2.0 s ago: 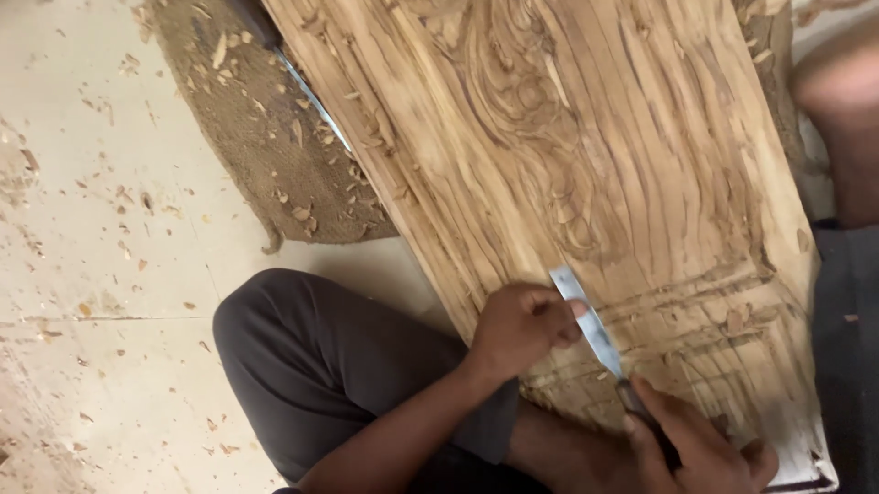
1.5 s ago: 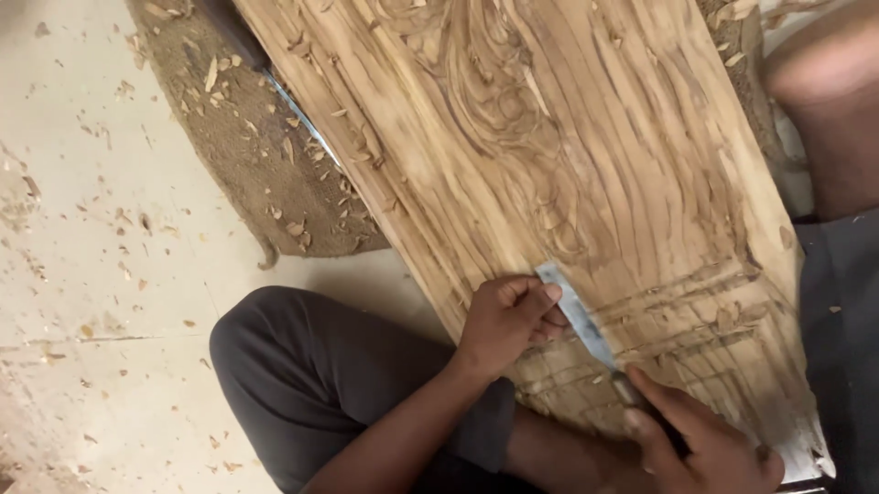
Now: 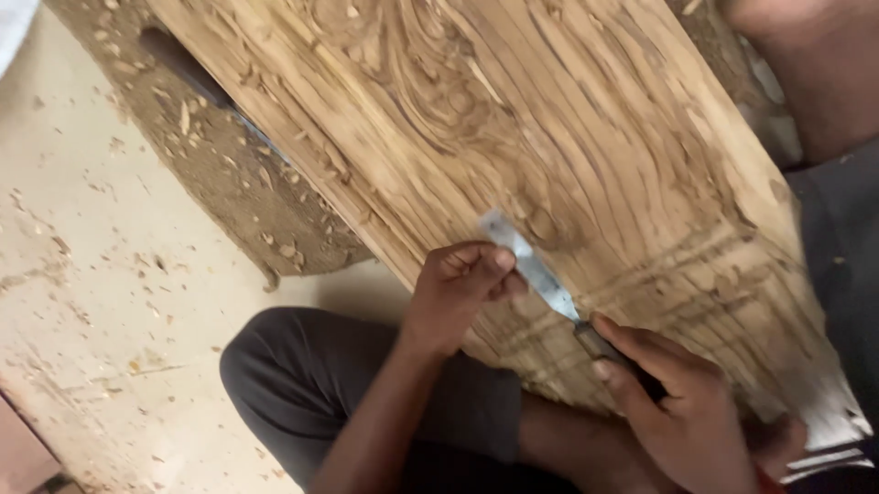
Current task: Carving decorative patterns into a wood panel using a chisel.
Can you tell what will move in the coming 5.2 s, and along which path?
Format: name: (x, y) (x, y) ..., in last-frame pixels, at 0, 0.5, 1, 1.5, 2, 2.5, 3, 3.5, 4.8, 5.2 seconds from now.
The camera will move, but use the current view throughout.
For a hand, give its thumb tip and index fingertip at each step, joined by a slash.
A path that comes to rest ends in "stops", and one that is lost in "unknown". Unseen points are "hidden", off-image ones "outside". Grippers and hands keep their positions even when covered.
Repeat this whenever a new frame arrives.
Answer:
flat steel chisel with dark handle: (575, 320) (637, 354) (636, 349) (585, 324) (643, 392) (629, 371) (608, 354) (576, 321) (596, 323) (600, 327)
left hand: (508, 256)/(521, 274) (555, 285)/(559, 312) (548, 276)/(554, 298) (510, 259)/(514, 289) (540, 349)/(533, 283) (557, 315)/(561, 316) (553, 278)/(560, 293) (527, 246)/(542, 253) (543, 250)/(553, 265) (545, 254)/(550, 272)
right hand: (615, 381)/(614, 332) (670, 397)/(665, 356) (663, 394)/(658, 351) (613, 376)/(615, 329) (673, 448)/(683, 405) (652, 420)/(651, 361) (627, 401)/(629, 350) (594, 370)/(600, 326) (616, 375)/(619, 330) (620, 375)/(617, 331)

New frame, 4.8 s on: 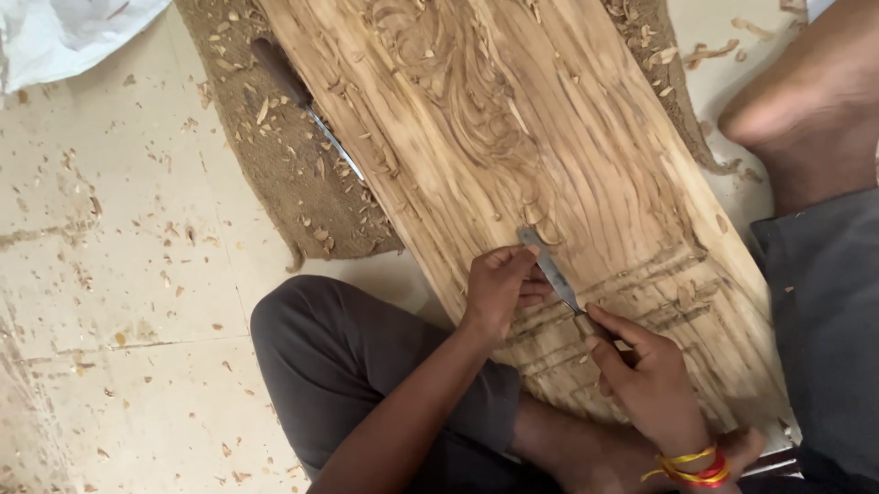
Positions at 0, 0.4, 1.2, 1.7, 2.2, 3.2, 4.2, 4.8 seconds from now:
flat steel chisel with dark handle: (575, 310) (579, 315) (682, 287) (600, 324) (609, 314) (574, 316) (697, 291) (592, 350)
left hand: (533, 251)/(540, 266) (534, 254)/(537, 272) (539, 311)/(537, 283) (541, 269)/(540, 285) (538, 266)/(542, 283) (524, 252)/(532, 264) (528, 322)/(532, 302) (536, 287)/(535, 306)
right hand: (594, 348)/(595, 315) (597, 351)/(593, 317) (682, 342)/(681, 303) (624, 367)/(617, 326) (632, 344)/(620, 319) (582, 346)/(580, 313) (686, 352)/(697, 305) (616, 396)/(611, 356)

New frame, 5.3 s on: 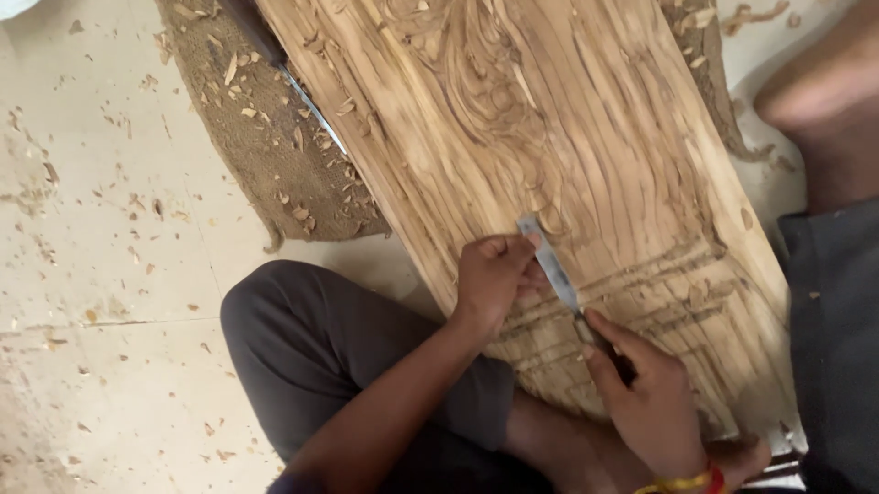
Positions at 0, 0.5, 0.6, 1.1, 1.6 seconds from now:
flat steel chisel with dark handle: (575, 310) (628, 365) (608, 347) (599, 331) (623, 366)
left hand: (534, 243)/(540, 265) (517, 267)/(470, 168) (543, 275)/(477, 168) (553, 263)/(481, 170) (562, 290)/(493, 175)
right hand: (593, 356)/(595, 317) (648, 406)/(649, 357) (628, 396)/(630, 348) (613, 378)/(612, 332) (641, 409)/(640, 359)

